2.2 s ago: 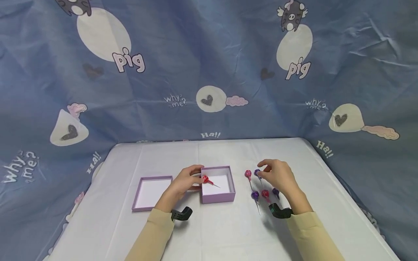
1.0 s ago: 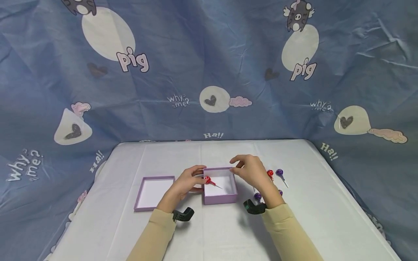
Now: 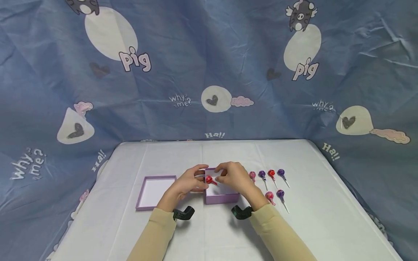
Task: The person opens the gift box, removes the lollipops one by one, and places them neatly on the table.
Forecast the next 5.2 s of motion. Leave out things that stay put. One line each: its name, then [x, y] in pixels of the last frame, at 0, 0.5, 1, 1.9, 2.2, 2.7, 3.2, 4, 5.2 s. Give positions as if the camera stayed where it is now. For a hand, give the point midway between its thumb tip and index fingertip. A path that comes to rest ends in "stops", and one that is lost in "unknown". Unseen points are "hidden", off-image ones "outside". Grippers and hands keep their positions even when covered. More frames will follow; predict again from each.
red lollipop: [210, 181] [210, 181] [210, 181] [212, 182] [212, 182] [213, 176] [215, 173] [219, 166] [234, 159]
right hand: [211, 176] [207, 179] [204, 181] [207, 184] [206, 183] [207, 178] [208, 174] [212, 167] [226, 160]

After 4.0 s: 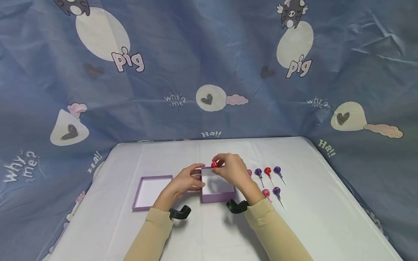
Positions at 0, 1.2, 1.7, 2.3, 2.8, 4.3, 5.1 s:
red lollipop: [215, 165] [229, 158] [243, 157] [258, 161] [272, 165] [290, 188] [288, 187]
right hand: [208, 166] [221, 159] [234, 158] [250, 162] [265, 167] [285, 190] [283, 189]

